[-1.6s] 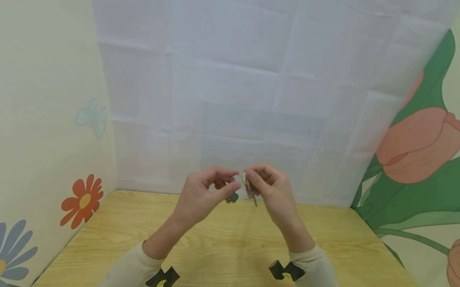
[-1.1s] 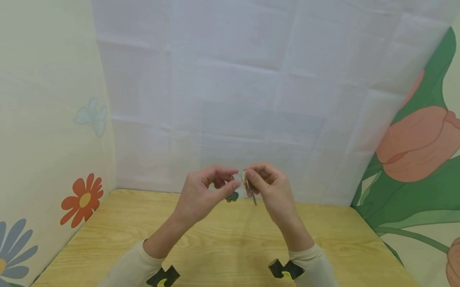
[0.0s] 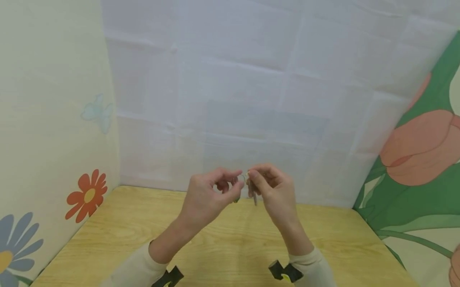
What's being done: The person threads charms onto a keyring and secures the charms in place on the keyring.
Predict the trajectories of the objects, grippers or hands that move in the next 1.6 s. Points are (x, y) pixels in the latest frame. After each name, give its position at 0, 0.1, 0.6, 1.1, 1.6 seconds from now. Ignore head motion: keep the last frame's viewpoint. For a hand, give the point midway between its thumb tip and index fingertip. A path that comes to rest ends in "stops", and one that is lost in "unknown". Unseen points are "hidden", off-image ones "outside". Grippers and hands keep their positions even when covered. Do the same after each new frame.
metal keyring with key: (252, 188) (252, 189) (254, 187) (242, 185) (243, 189)
left hand: (234, 181) (235, 183) (240, 188) (231, 175) (233, 176)

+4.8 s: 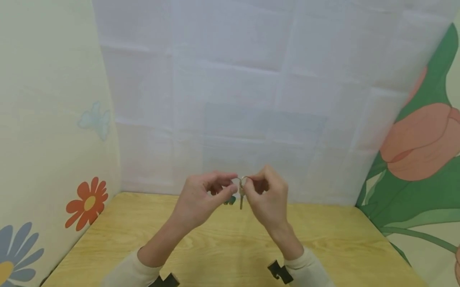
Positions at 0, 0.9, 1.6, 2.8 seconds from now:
green charm keychain: (230, 200) (227, 201) (227, 201) (213, 188)
left hand: (229, 183) (227, 182) (227, 183) (211, 188)
right hand: (240, 180) (233, 187) (240, 181) (233, 191)

